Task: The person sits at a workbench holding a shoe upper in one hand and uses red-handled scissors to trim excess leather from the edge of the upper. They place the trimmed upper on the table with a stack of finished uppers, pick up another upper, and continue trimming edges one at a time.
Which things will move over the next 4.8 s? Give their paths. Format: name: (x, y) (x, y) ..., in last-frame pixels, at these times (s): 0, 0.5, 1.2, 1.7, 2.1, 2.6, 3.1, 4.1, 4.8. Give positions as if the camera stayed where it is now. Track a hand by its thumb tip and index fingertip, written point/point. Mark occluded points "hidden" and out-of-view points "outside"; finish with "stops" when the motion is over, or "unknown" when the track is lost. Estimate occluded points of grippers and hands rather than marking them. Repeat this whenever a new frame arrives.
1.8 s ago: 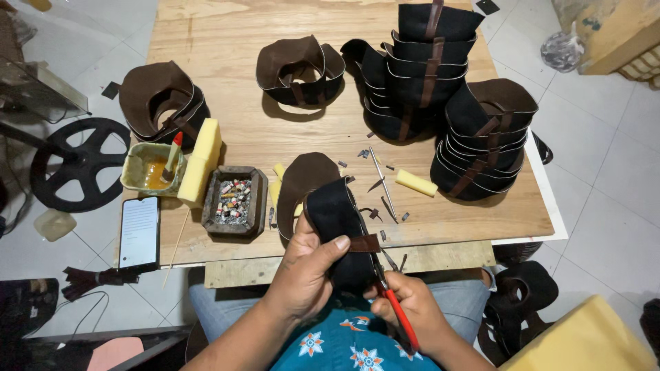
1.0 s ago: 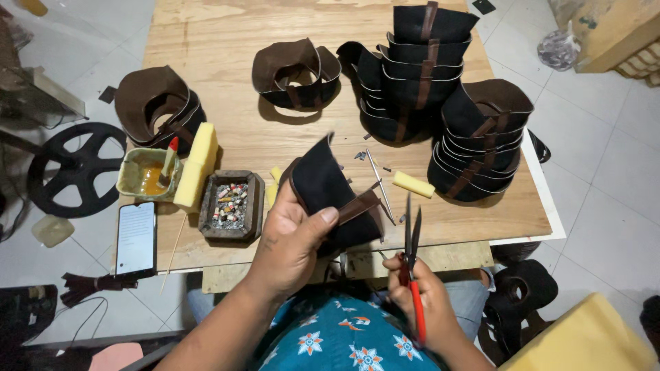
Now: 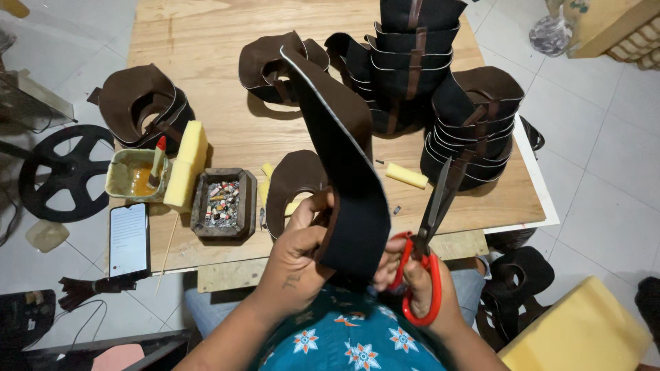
red-handled scissors: (424, 245) (432, 194) (426, 247) (372, 247) (427, 227) (391, 270) (375, 284) (371, 284) (371, 280)
black and brown shoe upper: (345, 170) (437, 247) (264, 67) (241, 81) stops
black and brown shoe upper: (297, 191) (297, 191) (297, 191) (319, 202) (298, 223) (280, 227) (280, 232) (278, 224) (279, 225)
left hand: (354, 258)/(351, 251) (347, 274)/(358, 262) (309, 153)/(299, 150) (333, 256)/(343, 243) (360, 276)/(351, 237) (323, 240)/(321, 209) (327, 237)/(322, 204) (330, 244)/(329, 210) (335, 247)/(335, 211)
right hand: (413, 263)/(389, 249) (375, 244)/(375, 235) (398, 265)/(401, 256) (365, 266)/(362, 239) (381, 265)/(385, 232) (382, 297)/(373, 277) (378, 307)/(365, 306) (374, 308)/(364, 306) (375, 305)/(360, 298)

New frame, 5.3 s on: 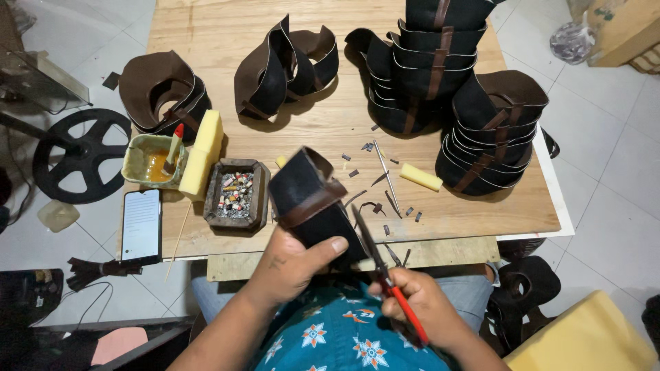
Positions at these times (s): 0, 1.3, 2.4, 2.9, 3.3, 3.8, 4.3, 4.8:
red-handled scissors: (384, 274) (387, 282) (384, 277) (383, 277) (401, 267) (387, 275) (410, 260) (415, 259)
black and brown shoe upper: (313, 206) (303, 197) (338, 225) (338, 228) (333, 217) (328, 213) (337, 116) (326, 67)
left hand: (340, 248)/(337, 204) (321, 213)/(313, 182) (357, 250)/(344, 201) (360, 258)/(350, 214) (349, 238)/(339, 199) (351, 233)/(337, 191) (333, 177)/(323, 135) (243, 95)/(236, 78)
right hand: (381, 303)/(374, 292) (381, 311)/(381, 302) (375, 295)/(364, 286) (376, 294)/(365, 287) (391, 287)/(378, 269) (375, 296)/(375, 286) (399, 274)/(392, 276) (401, 271)/(396, 273)

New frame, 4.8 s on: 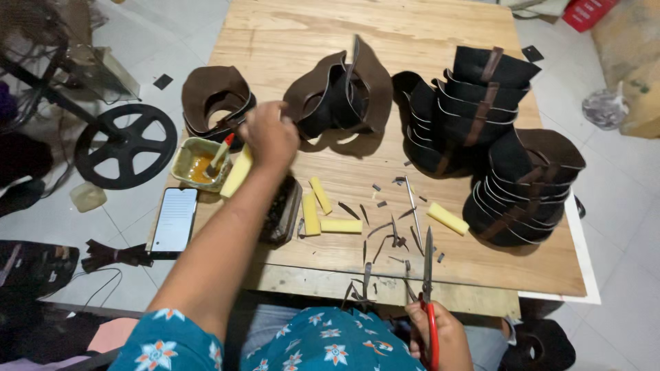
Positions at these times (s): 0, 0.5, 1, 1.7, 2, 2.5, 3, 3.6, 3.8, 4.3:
red-handled scissors: (428, 299) (431, 299) (436, 298) (455, 264) (440, 237) (461, 271) (392, 307) stops
black and brown shoe upper: (216, 98) (218, 94) (340, 63) (406, 198) (413, 191) (365, 209) (354, 238) (353, 236) stops
black and brown shoe upper: (227, 122) (243, 119) (357, 107) (375, 213) (377, 217) (395, 211) stops
left hand: (290, 115)/(286, 99) (245, 121)/(234, 112) (333, 140)/(343, 138) (379, 248)/(392, 238) (379, 246)/(391, 218) (395, 271)/(399, 253) (366, 266)/(358, 224) (347, 251)/(350, 217) (356, 256)/(355, 224) (358, 261)/(354, 222)
right hand: (412, 309)/(406, 311) (411, 308)/(409, 312) (412, 309)/(412, 306) (420, 278)/(431, 257) (419, 238)/(431, 227) (424, 302)/(429, 260) (397, 331)/(378, 328) (387, 332)/(375, 329) (385, 330)/(374, 329) (396, 329)/(374, 330)

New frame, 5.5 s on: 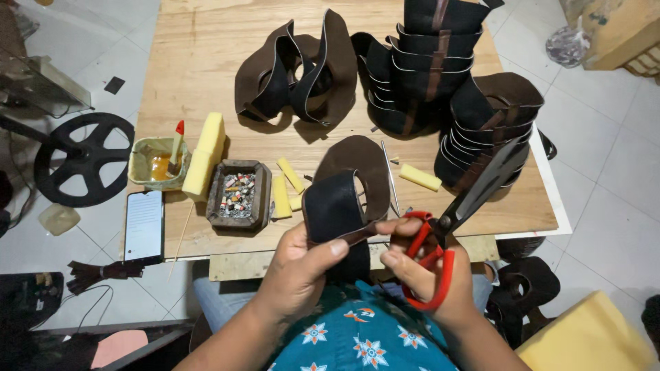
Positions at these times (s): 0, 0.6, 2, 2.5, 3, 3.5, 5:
red-handled scissors: (450, 223) (406, 248) (373, 268) (375, 270) (375, 272) (377, 278) (381, 276)
black and brown shoe upper: (336, 220) (328, 215) (327, 220) (333, 226) (336, 229) stops
left hand: (341, 246)/(359, 218) (354, 234)/(354, 228) (346, 231)/(329, 192) (348, 236)/(333, 197) (354, 242)/(341, 208) (326, 224)/(326, 194) (339, 238)/(327, 196)
right hand: (393, 261)/(397, 236) (371, 281)/(372, 250) (362, 288)/(348, 270) (364, 287)/(356, 289) (365, 290)/(352, 282) (361, 294)/(362, 290) (374, 296)/(361, 290)

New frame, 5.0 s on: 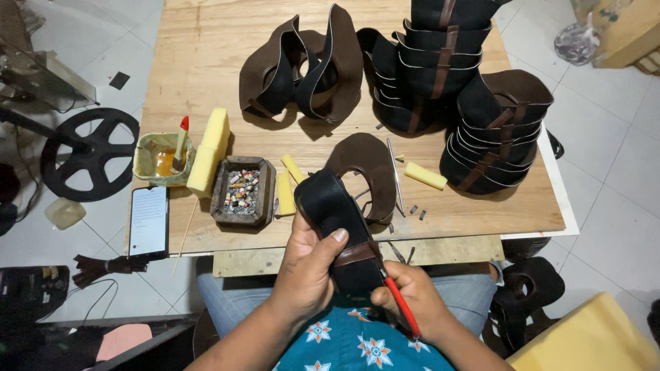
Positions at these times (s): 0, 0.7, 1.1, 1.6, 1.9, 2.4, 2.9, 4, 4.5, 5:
red-handled scissors: (385, 274) (390, 273) (389, 272) (402, 264) (397, 265) (403, 266) (400, 265) (467, 228) (407, 228) (384, 278)
black and brown shoe upper: (339, 229) (322, 206) (325, 206) (325, 182) (293, 77) (256, 38) (211, 65) stops
black and brown shoe upper: (361, 175) (361, 175) (361, 175) (361, 175) (361, 175) (361, 175) (357, 178) (366, 207) (303, 204) (319, 210)
left hand: (343, 236)/(331, 193) (348, 228)/(325, 174) (345, 228)/(326, 176) (345, 223)/(335, 171) (305, 136)/(281, 69) (309, 88)/(280, 62) (349, 185)/(321, 155) (379, 253)/(356, 226) (338, 232)/(339, 204) (341, 226)/(340, 199)
right hand: (377, 295)/(364, 288) (377, 294)/(375, 278) (377, 295)/(377, 286) (390, 290)/(378, 273) (384, 284)/(373, 270) (386, 285)/(380, 271) (384, 283)/(380, 267) (408, 249)/(419, 229) (403, 259)/(426, 237) (387, 304)/(370, 288)

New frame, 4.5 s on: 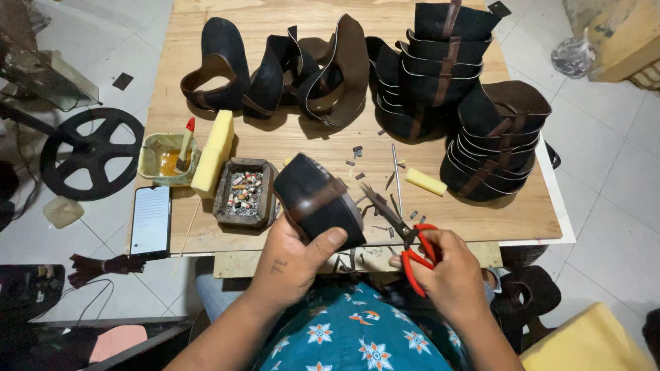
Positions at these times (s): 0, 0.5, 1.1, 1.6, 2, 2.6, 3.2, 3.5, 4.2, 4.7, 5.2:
red-handled scissors: (406, 233) (383, 282) (382, 275) (381, 272) (384, 277) (380, 276) (382, 278) (384, 277) (384, 279) (388, 277) (390, 277)
black and brown shoe upper: (317, 201) (333, 207) (336, 196) (335, 192) (335, 196) (325, 186) (332, 199) (340, 210) (339, 210) (344, 219) (350, 224)
left hand: (341, 235)/(342, 207) (343, 228)/(343, 202) (343, 220)/(337, 192) (343, 221)/(340, 189) (347, 228)/(345, 194) (333, 221)/(335, 193) (339, 233)/(336, 194) (343, 240)/(340, 193) (337, 226)/(339, 196) (346, 235)/(340, 197) (352, 246)/(349, 200)
right hand: (402, 264)/(425, 242) (387, 308)/(369, 292) (394, 307)/(366, 289) (387, 302)/(371, 289) (388, 301)/(370, 292) (383, 304)/(369, 294) (386, 299)/(370, 297) (386, 299)/(375, 300) (382, 300)/(373, 296) (383, 294)/(375, 295) (381, 291)/(379, 289)

